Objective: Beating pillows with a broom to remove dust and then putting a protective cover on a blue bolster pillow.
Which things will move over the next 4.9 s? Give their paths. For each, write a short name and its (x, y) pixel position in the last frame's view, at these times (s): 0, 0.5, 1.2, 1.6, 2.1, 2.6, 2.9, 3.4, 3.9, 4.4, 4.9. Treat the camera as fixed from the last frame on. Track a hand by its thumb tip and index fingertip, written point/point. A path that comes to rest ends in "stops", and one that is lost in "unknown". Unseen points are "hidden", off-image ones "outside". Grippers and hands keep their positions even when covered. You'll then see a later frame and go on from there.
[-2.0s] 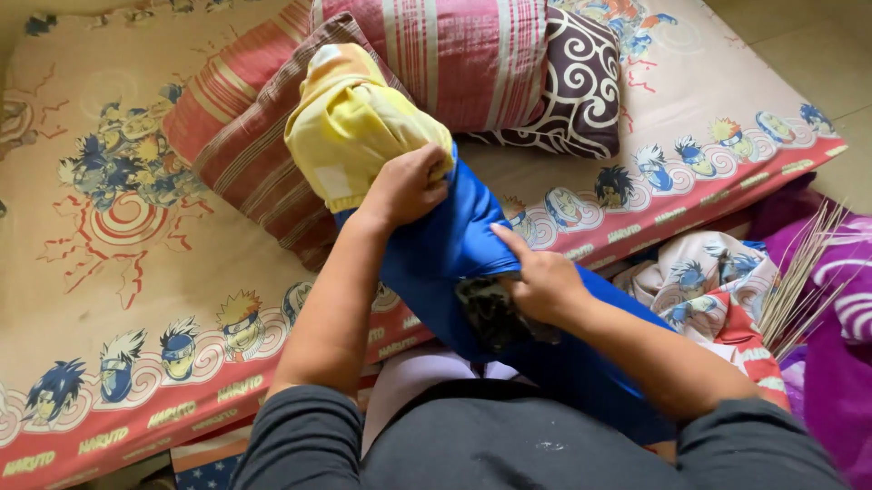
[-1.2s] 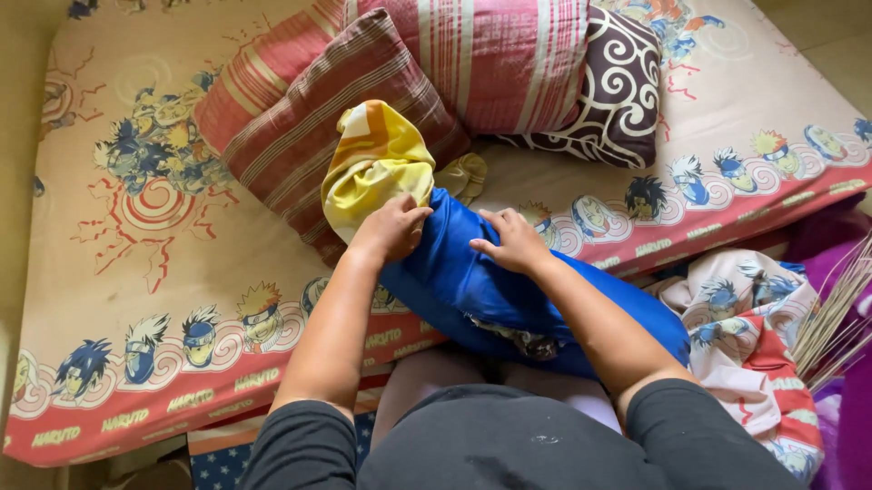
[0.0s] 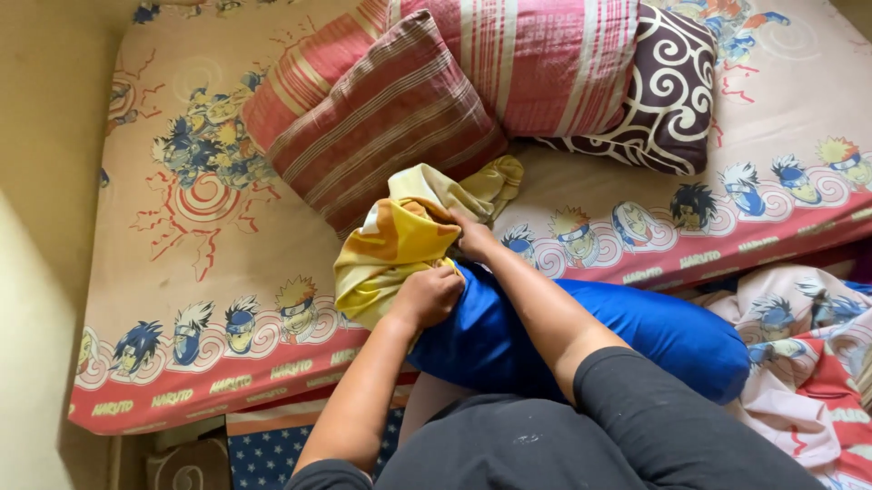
blue bolster pillow: (565, 333) (520, 334) (533, 330) (529, 302) (527, 215) (513, 125) (507, 147) (521, 162) (526, 162) (530, 164) (562, 144)
yellow patterned bolster cover: (402, 238) (287, 164) (309, 296) (335, 230) (432, 73) (388, 38) (370, 46) (390, 74) (394, 74) (399, 94) (404, 60)
left hand: (463, 283)/(456, 287) (452, 284)/(450, 280) (396, 324)/(376, 291) (444, 232)/(452, 220) (438, 132)/(438, 108) (450, 142)/(436, 110) (429, 100)/(390, 54) (461, 128)/(459, 115) (442, 132)/(430, 103) (445, 152)/(427, 123) (465, 127)/(447, 80)
right hand: (455, 239)/(452, 210) (312, 202)/(257, 186) (421, 305)/(418, 234) (455, 215)/(474, 204) (547, 70)/(560, 63) outside (441, 66)/(446, 45) (475, 89)/(475, 77) (499, 81)/(487, 79) (524, 191)/(530, 124) (595, 135)/(597, 105)

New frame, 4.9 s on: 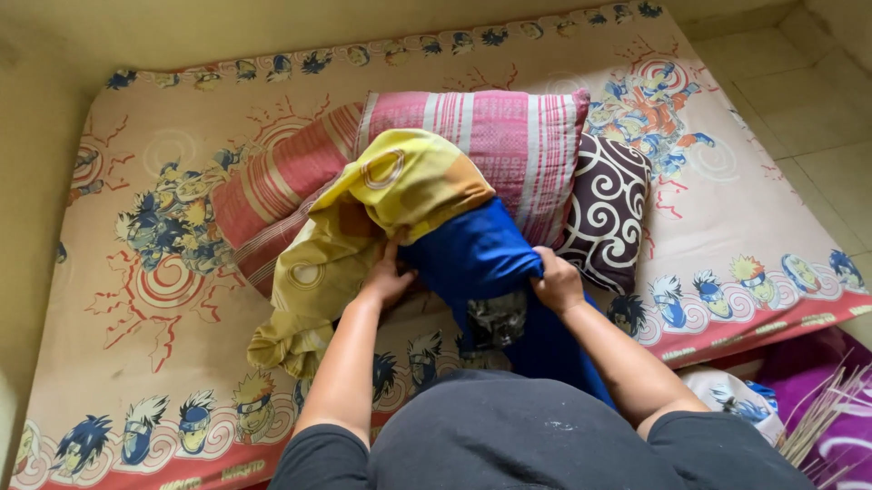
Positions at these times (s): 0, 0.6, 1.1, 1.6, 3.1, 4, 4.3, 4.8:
blue bolster pillow: (501, 286) (544, 307) (519, 314) (532, 287) (465, 308) (461, 261) (463, 274) (449, 290)
yellow patterned bolster cover: (361, 211) (386, 222) (390, 227) (410, 180) (341, 262) (329, 181) (334, 191) (325, 204)
left hand: (415, 272)/(401, 227) (454, 255)/(435, 236) (451, 276)/(440, 246) (466, 249)/(462, 244) (423, 308)/(399, 303) (386, 197)/(372, 180) (413, 235)/(411, 231) (388, 253)/(387, 238)
right hand: (533, 270)/(535, 247) (472, 307)/(494, 253) (504, 281)/(521, 265) (526, 204)/(537, 195) (433, 265)/(448, 254) (413, 250)/(419, 233) (410, 249)/(416, 231) (411, 247)/(435, 198)

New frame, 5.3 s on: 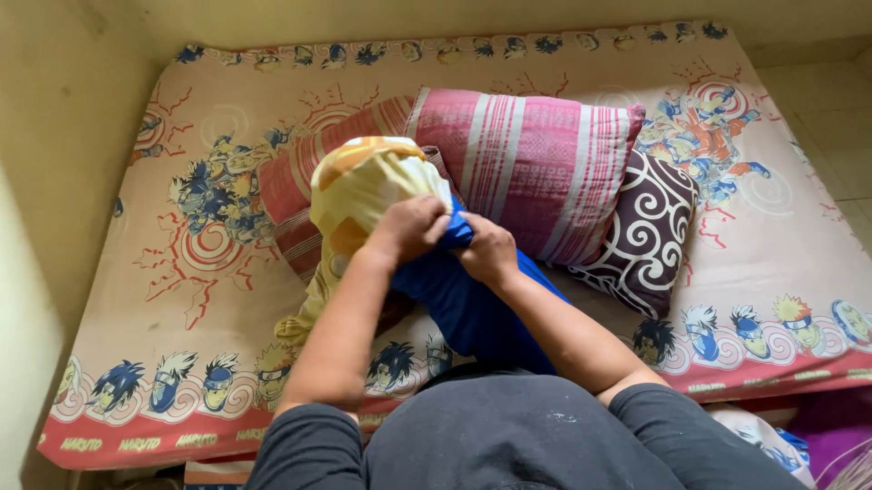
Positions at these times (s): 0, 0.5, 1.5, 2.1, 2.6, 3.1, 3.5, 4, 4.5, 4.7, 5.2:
blue bolster pillow: (477, 299) (502, 285) (504, 293) (502, 311) (528, 299) (538, 299) (546, 302) (515, 286) (516, 278) (522, 271) (545, 259)
yellow patterned bolster cover: (365, 197) (417, 158) (419, 176) (425, 189) (431, 193) (447, 181) (436, 138) (420, 145) (417, 149) (413, 139) (375, 120)
left hand: (450, 223)/(441, 220) (437, 244)/(439, 221) (441, 253)/(411, 217) (448, 262)/(435, 212) (434, 256)/(424, 227) (495, 242)/(486, 237) (543, 250)/(528, 249) (427, 270)/(420, 249) (440, 270)/(430, 250) (416, 247)/(411, 236) (429, 208)/(453, 211)
right hand: (449, 244)/(462, 217) (502, 182)/(527, 160) (475, 232)/(487, 193) (491, 249)/(497, 238) (462, 306)/(470, 274) (511, 256)/(530, 221) (544, 180)/(576, 153) (525, 200)/(547, 179) (523, 244)/(520, 219) (532, 228)/(528, 219) (569, 189)/(584, 166)

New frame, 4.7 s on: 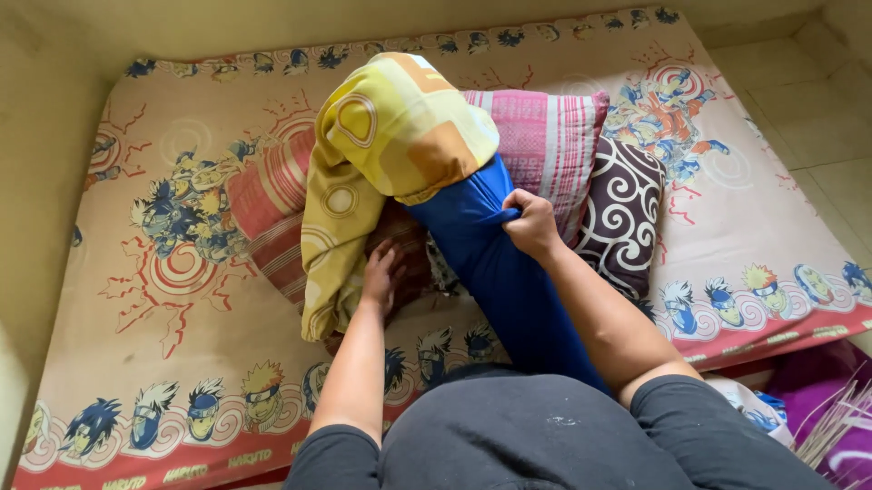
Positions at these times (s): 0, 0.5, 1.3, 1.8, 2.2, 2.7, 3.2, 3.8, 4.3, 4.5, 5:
blue bolster pillow: (501, 265) (523, 252) (486, 285) (504, 288) (517, 296) (525, 316) (549, 320) (558, 336) (533, 365) (518, 401) (485, 427)
yellow patterned bolster cover: (381, 143) (341, 127) (379, 177) (383, 180) (390, 188) (401, 209) (406, 223) (403, 237) (374, 270) (347, 324) (310, 402)
left hand: (395, 251)/(389, 240) (404, 211)/(429, 212) (407, 240)/(392, 220) (431, 255)/(418, 226) (460, 289)/(455, 269) (444, 323)/(444, 291) (462, 338)/(450, 305) (469, 352)/(462, 323) (465, 390)/(453, 359) (445, 458)/(437, 428) outside/(404, 448)
right hand: (508, 223)/(503, 214) (540, 181)/(553, 158) (451, 283)/(440, 235) (457, 272)/(447, 231) (464, 253)/(468, 235) (521, 269)/(512, 252) (505, 338)/(526, 274) (487, 341)/(515, 282) (458, 360)/(475, 320) (432, 406)/(440, 369) (416, 441)/(406, 414)

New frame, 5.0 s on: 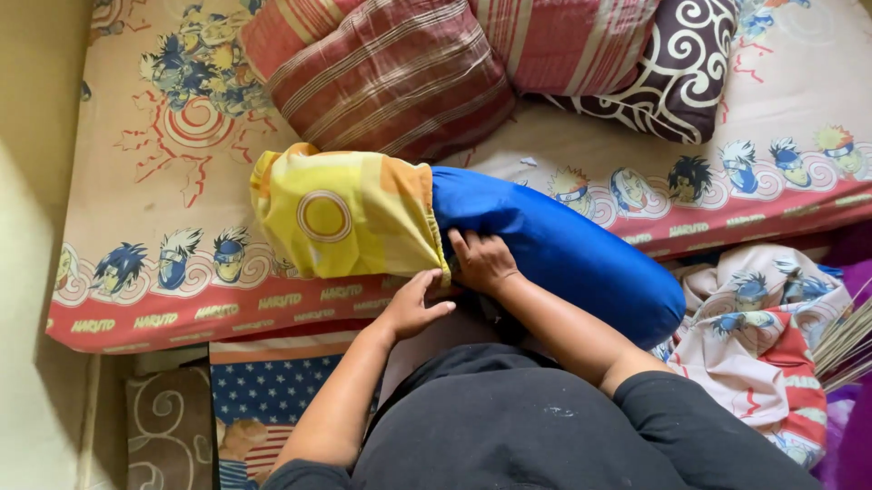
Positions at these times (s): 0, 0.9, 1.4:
blue bolster pillow: (531, 245) (541, 239) (526, 210)
yellow patterned bolster cover: (343, 214) (358, 189) (357, 178)
left hand: (454, 310)/(442, 274) (476, 241)/(459, 237) (478, 228)/(456, 211)
right hand: (455, 265)/(447, 229) (520, 172)/(520, 158) (517, 164)/(521, 162)

